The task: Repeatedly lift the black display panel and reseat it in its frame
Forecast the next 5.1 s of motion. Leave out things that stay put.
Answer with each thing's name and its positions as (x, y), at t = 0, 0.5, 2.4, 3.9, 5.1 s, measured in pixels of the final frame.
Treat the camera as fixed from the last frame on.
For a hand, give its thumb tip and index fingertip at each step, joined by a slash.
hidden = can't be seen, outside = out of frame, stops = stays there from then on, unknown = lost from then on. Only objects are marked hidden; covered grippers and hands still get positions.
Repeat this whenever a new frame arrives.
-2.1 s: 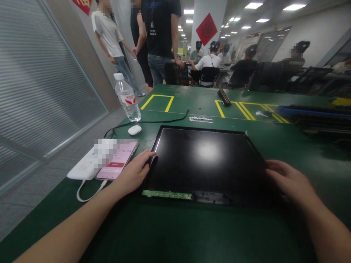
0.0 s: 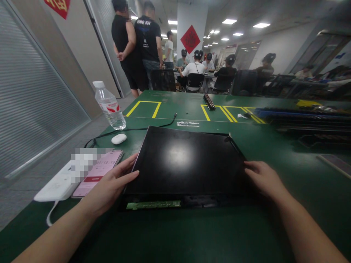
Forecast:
black display panel: (190, 159) (190, 159) (242, 150) (289, 150) hidden
left hand: (142, 168)/(143, 154) (142, 168)/(143, 153) (141, 173)/(141, 155) (139, 174)/(142, 165) (139, 174)/(141, 162)
right hand: (246, 167)/(243, 164) (246, 168)/(243, 164) (300, 165)/(305, 161) (297, 168)/(303, 165) unknown

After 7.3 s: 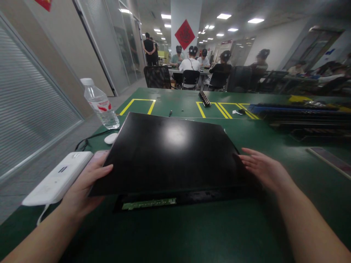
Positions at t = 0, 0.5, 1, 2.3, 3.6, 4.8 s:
black display panel: (173, 155) (179, 157) (180, 158) (182, 158) (183, 158) (186, 160)
left hand: (120, 161)/(124, 147) (134, 166)/(137, 154) (137, 167)/(140, 155) (137, 170)/(136, 153) (141, 172)/(140, 155) (140, 173)/(141, 162)
right hand: (249, 156)/(242, 150) (246, 157)/(244, 154) (245, 158)/(243, 156) (242, 160)/(239, 159) (242, 159)/(241, 158) (243, 157)/(241, 157)

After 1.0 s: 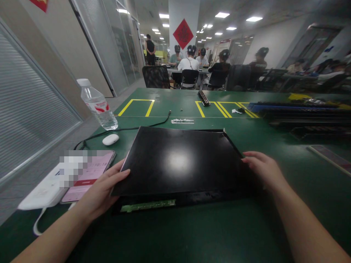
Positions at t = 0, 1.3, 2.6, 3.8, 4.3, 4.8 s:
black display panel: (180, 159) (182, 159) (183, 159) (186, 161) (187, 162) (188, 162)
left hand: (136, 169)/(139, 157) (136, 172)/(135, 155) (140, 174)/(139, 157) (139, 175)/(140, 163) stops

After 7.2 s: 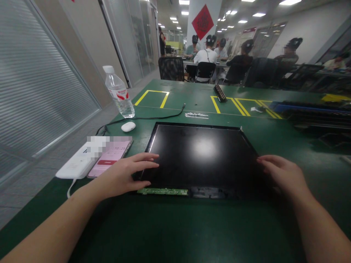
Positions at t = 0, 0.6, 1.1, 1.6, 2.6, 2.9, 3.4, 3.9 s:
left hand: (149, 182)/(160, 168) (149, 162)/(151, 151) (146, 162)/(150, 150) (146, 162)/(151, 149) (148, 156)/(146, 142) (145, 156)/(145, 142) (146, 155)/(145, 143) (149, 161)/(147, 148)
right hand: (260, 160)/(258, 161) (259, 164)/(255, 161) (262, 168)/(254, 160) (261, 170)/(253, 159) (260, 166)/(254, 159) stops

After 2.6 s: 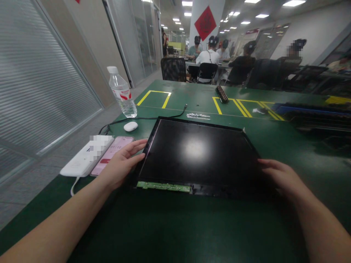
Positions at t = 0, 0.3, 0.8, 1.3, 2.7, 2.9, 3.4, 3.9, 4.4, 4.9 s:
left hand: (150, 156)/(148, 142) (147, 156)/(147, 142) (147, 155)/(147, 143) (151, 160)/(149, 147) (153, 165)/(157, 150) (154, 179)/(160, 159) (149, 180)/(160, 165) (150, 179)/(160, 166) (151, 163)/(156, 159) (145, 167)/(156, 159)

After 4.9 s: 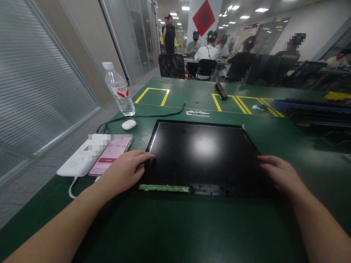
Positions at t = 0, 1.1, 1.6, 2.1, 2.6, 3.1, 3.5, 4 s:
left hand: (145, 165)/(155, 158) (144, 163)/(154, 160) (146, 160)/(154, 150) (145, 156)/(153, 148) (148, 156)/(149, 144) (155, 157)/(150, 143) (154, 154)/(151, 142) (152, 153)/(151, 140)
right hand: (261, 163)/(256, 158) (262, 163)/(257, 159) (261, 163)/(257, 159) (260, 163)/(255, 158) (260, 163)/(254, 158) (259, 163)/(252, 157) (257, 161)/(250, 157) (255, 158)/(249, 157)

